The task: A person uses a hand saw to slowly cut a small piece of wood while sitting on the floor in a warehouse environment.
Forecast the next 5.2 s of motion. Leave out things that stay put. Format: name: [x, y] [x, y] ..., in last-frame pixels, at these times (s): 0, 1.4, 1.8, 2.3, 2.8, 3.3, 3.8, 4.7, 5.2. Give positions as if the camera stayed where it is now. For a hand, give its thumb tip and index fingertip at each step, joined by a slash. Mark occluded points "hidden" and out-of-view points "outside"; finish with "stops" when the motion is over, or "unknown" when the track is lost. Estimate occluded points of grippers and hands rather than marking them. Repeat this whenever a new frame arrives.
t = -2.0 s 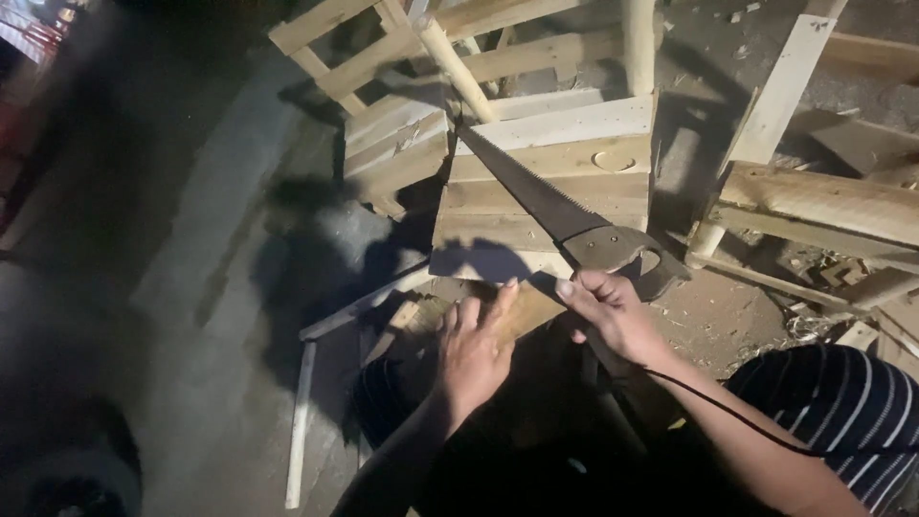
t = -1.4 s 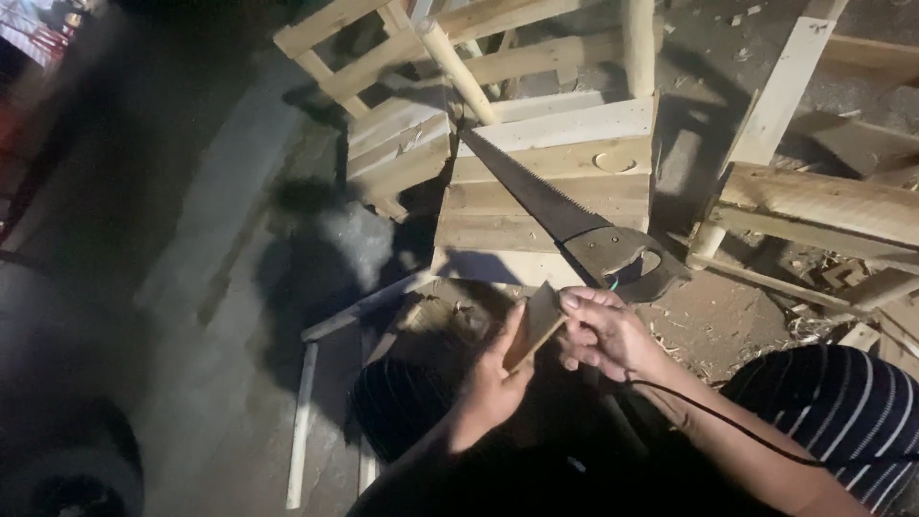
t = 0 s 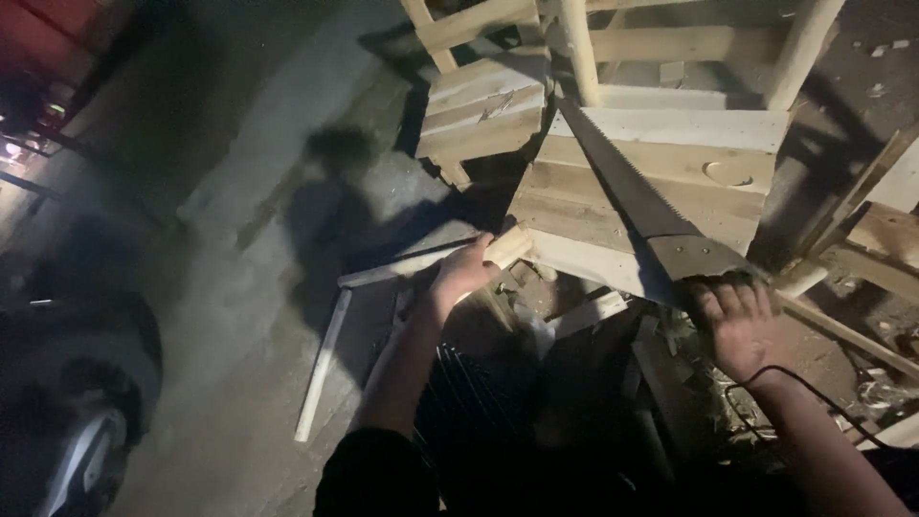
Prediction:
hand saw: [653, 215] [536, 267] [529, 277] [529, 275] [534, 277] [502, 237] [545, 274] [535, 277] [520, 263]
left hand: [491, 269]/[487, 237] [480, 265]/[485, 243] [491, 264]/[489, 257] [488, 263]/[489, 249] [494, 265]/[489, 255] [495, 268]/[489, 252] [489, 262]/[493, 245] [490, 263]/[489, 249] [482, 261]/[479, 239]
right hand: [716, 319]/[702, 285] [597, 372]/[589, 346] [587, 383]/[578, 353] [580, 383]/[578, 336] [598, 384]/[587, 349] [529, 326]/[544, 319] [588, 360]/[600, 338] [587, 375]/[590, 356] [590, 366]/[585, 329]

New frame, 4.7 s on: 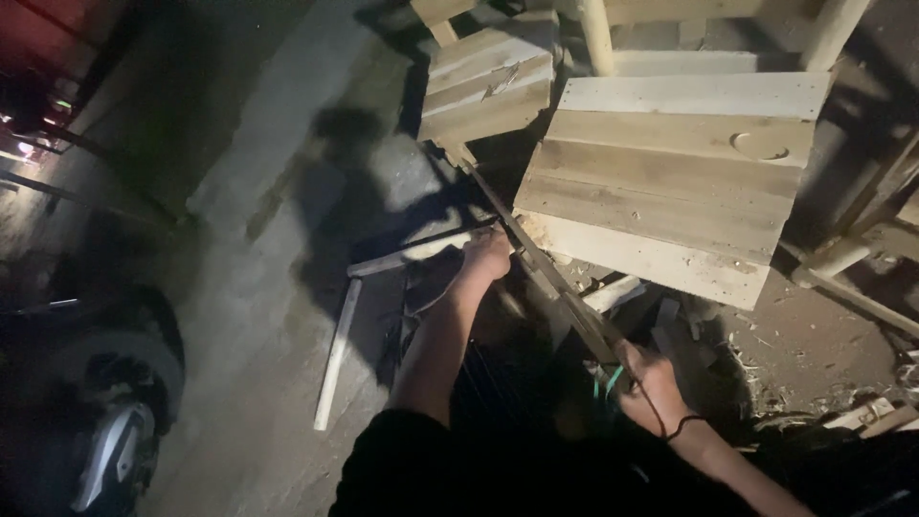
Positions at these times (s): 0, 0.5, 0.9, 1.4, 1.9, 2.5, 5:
small flat wooden slat: [507, 247] [500, 243] [508, 249] [476, 271] [496, 238] [501, 240] [606, 261]
hand saw: [546, 269] [529, 254] [535, 245] [575, 257] [548, 276] [543, 275] [674, 188]
left hand: [498, 250]/[497, 236] [490, 250]/[486, 226] [499, 257]/[491, 235] [509, 255]/[499, 246] [506, 256]/[477, 212] [506, 242]/[495, 239] [620, 291]/[592, 233]
right hand: [605, 371]/[608, 351] [607, 360]/[601, 321] [589, 311]/[585, 286] [618, 346]/[636, 332] [612, 382]/[614, 331] [615, 372]/[611, 344] [670, 254]/[664, 280]

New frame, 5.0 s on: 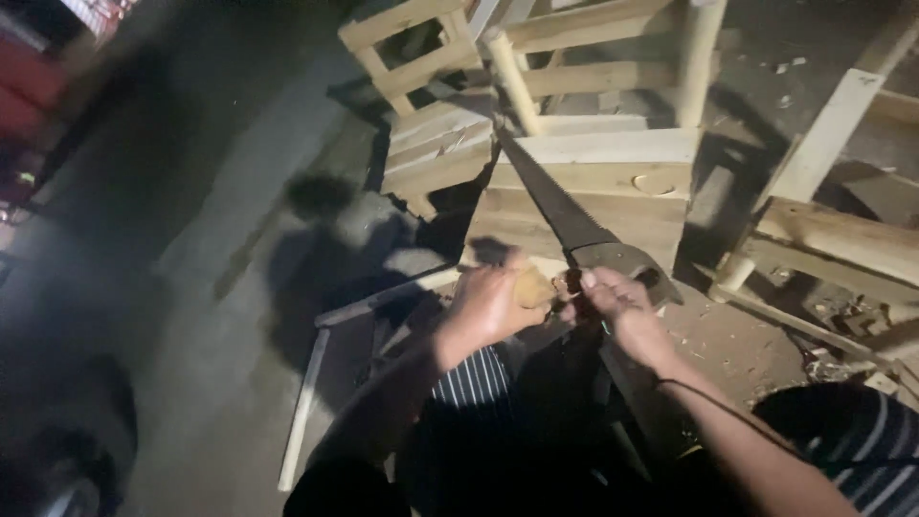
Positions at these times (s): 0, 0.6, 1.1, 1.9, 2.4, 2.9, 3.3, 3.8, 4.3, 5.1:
small flat wooden slat: [530, 289] [558, 291] [573, 275] [533, 350] [548, 338] [555, 314] [540, 311] [541, 310] [545, 311] [464, 277]
left hand: [542, 312]/[517, 267] [554, 310]/[539, 276] [565, 285]/[560, 253] [556, 336]/[565, 359] [556, 355]/[561, 349] [529, 329]/[529, 293] [516, 328]/[517, 281] [523, 336]/[519, 284] [526, 321]/[524, 290] [472, 298]/[454, 270]
right hand: [578, 279]/[577, 301] [600, 275]/[587, 294] [607, 259]/[593, 270] [587, 282]/[584, 281] [592, 275]/[562, 293] [611, 256]/[581, 259] [583, 270]/[587, 299] [594, 254]/[571, 259] [600, 272]/[580, 283] [621, 317]/[613, 294]

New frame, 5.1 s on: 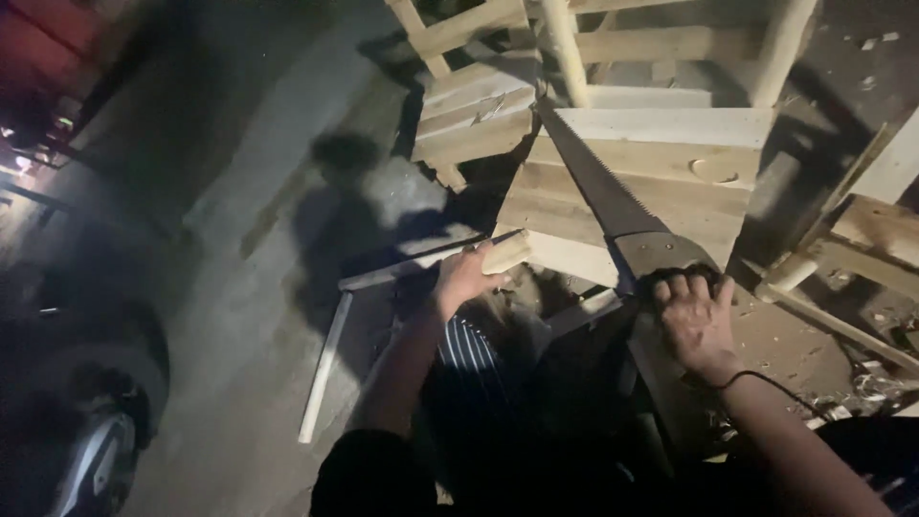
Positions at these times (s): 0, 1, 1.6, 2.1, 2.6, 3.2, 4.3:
hand saw: [623, 215] [524, 276] [525, 275] [515, 267] [505, 247] [503, 245] [531, 283]
left hand: [506, 279]/[489, 247] [479, 283]/[479, 258] [494, 276]/[489, 258] [491, 278]/[484, 254] [495, 280]/[488, 262] [491, 284]/[486, 263] [492, 275]/[488, 255]
right hand: [666, 312]/[659, 287] [583, 361]/[583, 340] [566, 370]/[566, 338] [566, 365]/[564, 335] [539, 334]/[539, 306] [541, 323]/[540, 299] [579, 380]/[579, 352]

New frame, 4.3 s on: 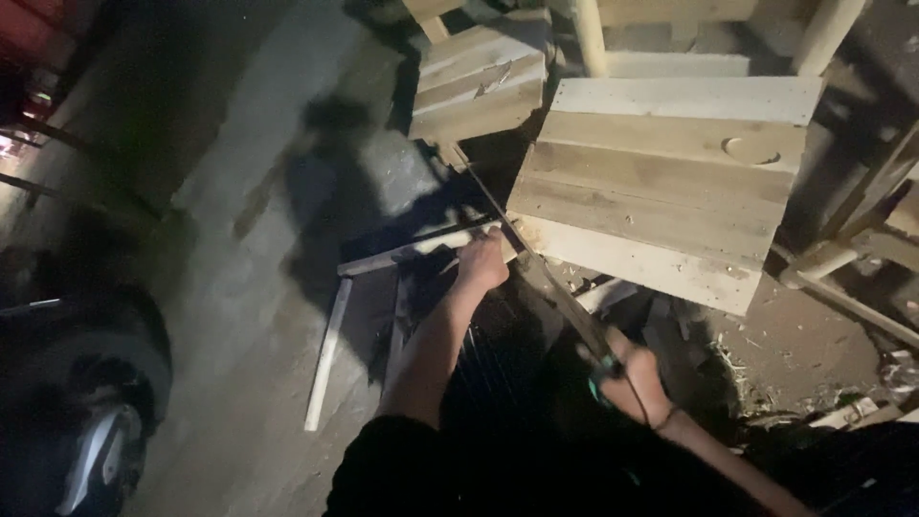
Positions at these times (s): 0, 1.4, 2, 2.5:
small flat wooden slat: [505, 250] [581, 314] [609, 305] [611, 305]
hand saw: [541, 269] [625, 192] stops
left hand: [497, 256]/[492, 233] [567, 324]/[575, 285] [599, 325]/[595, 282] [608, 314]/[602, 290]
right hand: [593, 368]/[592, 338] [612, 299]/[601, 287] [647, 261]/[641, 290] [659, 268]/[644, 267]

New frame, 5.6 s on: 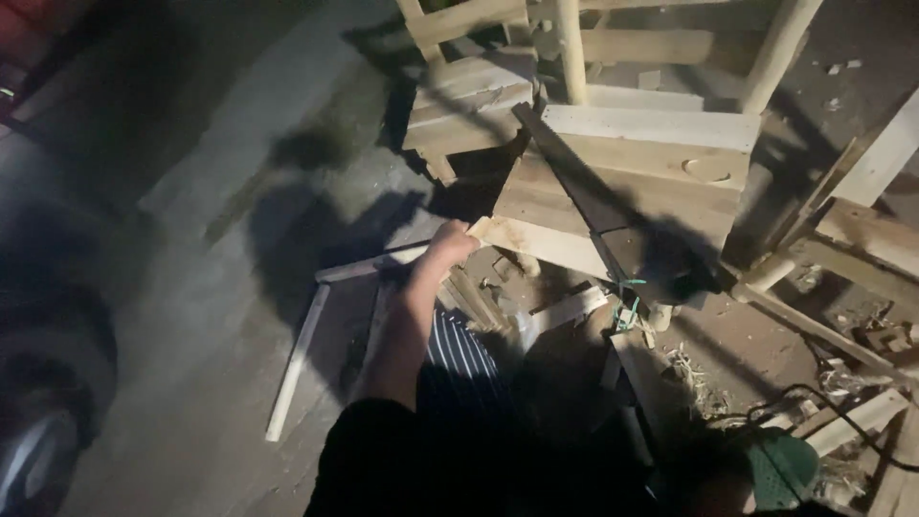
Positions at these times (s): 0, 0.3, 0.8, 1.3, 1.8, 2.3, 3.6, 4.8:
long metal file with handle: hidden [560, 215] [521, 267] [523, 273] [529, 271] [525, 268] stops
left hand: [474, 245]/[470, 238] [465, 253]/[465, 251] [469, 261]/[465, 254] [476, 264]/[472, 260] [474, 261]/[470, 258] [471, 254]/[465, 254] [476, 268]/[480, 264] [474, 268]/[469, 262]
right hand: [904, 274]/[889, 267] [645, 284]/[629, 269] [578, 340]/[568, 306] [592, 345]/[593, 343] [592, 340]/[594, 339] [592, 355]/[586, 335] [575, 326]/[578, 311] [594, 340]/[596, 342]

